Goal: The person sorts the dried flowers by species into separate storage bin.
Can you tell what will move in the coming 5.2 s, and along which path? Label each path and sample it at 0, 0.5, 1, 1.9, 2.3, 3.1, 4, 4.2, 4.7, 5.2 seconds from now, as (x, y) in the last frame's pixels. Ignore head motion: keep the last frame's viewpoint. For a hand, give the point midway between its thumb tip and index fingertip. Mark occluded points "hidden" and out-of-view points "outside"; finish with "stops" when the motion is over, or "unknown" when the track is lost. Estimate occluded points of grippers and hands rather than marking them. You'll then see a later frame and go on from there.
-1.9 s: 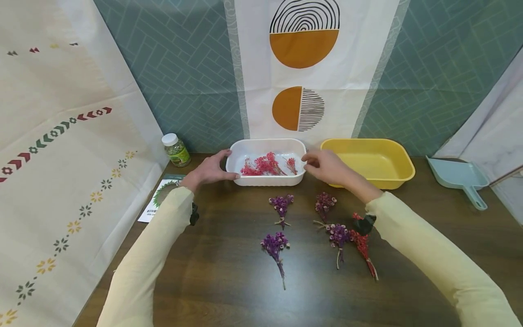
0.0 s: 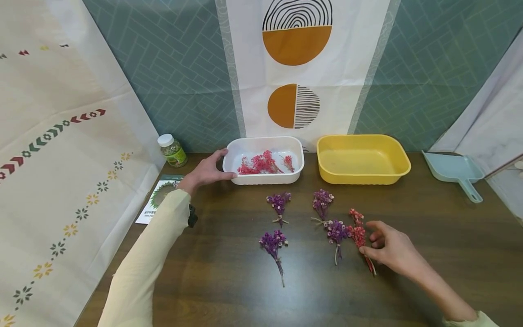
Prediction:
red dried flower bunch: (360, 237) (361, 237) (361, 235) (364, 230) (364, 221) (346, 198) (311, 163) (303, 157) (285, 149) (272, 153)
right hand: (361, 238) (359, 237) (360, 238) (364, 232) (364, 225) (346, 200) (310, 163) (302, 156) (284, 151) (273, 153)

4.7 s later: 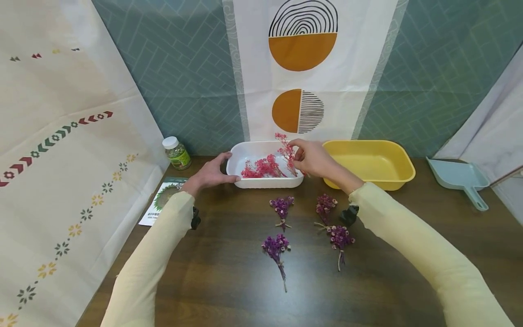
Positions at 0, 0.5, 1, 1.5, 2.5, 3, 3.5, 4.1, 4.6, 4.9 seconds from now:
red dried flower bunch: (288, 153) (276, 156) (270, 162) (268, 164) (268, 167) hidden hidden hidden hidden hidden
right hand: (288, 155) (277, 156) (271, 162) (271, 164) (337, 153) (382, 155) (403, 162) (409, 168) (398, 168) (398, 168)

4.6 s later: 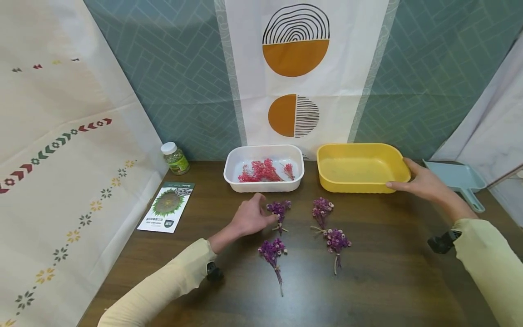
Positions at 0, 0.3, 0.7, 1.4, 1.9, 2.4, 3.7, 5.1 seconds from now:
purple dried flower bunch: (279, 212) (279, 211) (279, 212) (280, 212) (280, 211) (283, 203) (329, 168) (350, 157)
left hand: (268, 210) (275, 211) (278, 212) (280, 213) (279, 213) (282, 206) (328, 170) (346, 158)

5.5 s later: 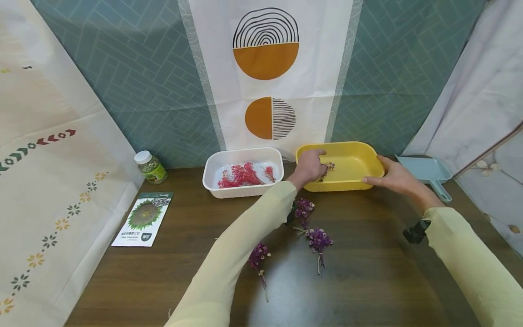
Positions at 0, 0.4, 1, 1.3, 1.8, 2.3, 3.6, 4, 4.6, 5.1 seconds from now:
purple dried flower bunch: (304, 212) (304, 212) (304, 212) (303, 211) (305, 209) (304, 208) (307, 195) (312, 187) (323, 169) (335, 157)
left hand: (323, 159) (314, 165) (299, 205) (302, 208) (305, 209) (302, 209) (306, 196) (312, 186) (321, 168) (332, 156)

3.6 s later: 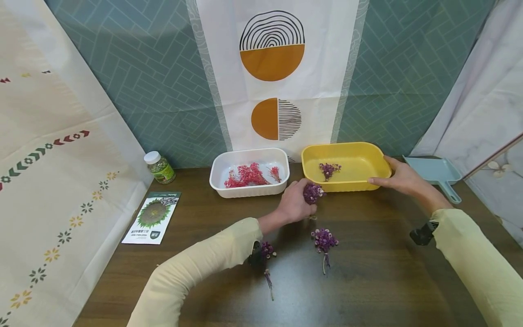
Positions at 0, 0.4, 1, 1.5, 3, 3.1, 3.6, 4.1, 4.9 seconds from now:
purple dried flower bunch: (312, 195) (318, 187) (329, 169) (340, 157) (353, 161) (358, 170) (369, 175) stops
left hand: (312, 196) (318, 187) (327, 168) (338, 156) (352, 160) (352, 161) (344, 160) (328, 167) (300, 195)

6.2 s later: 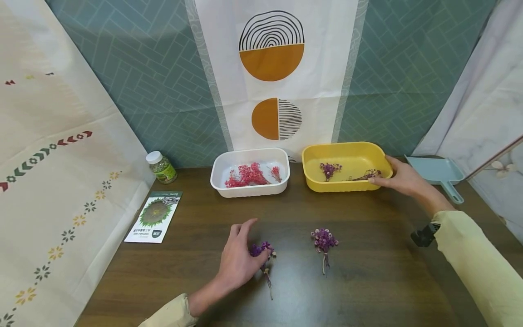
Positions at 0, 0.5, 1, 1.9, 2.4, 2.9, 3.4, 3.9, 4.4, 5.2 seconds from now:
long-stemmed purple dried flower bunch: (262, 254) (262, 254) (262, 257) (263, 262) (263, 262) (268, 250) (279, 233) (288, 217) (299, 202) (326, 170)
left hand: (261, 235) (260, 246) (262, 251) (264, 262) (262, 262) (267, 249) (278, 232) (288, 216) (299, 201) (323, 168)

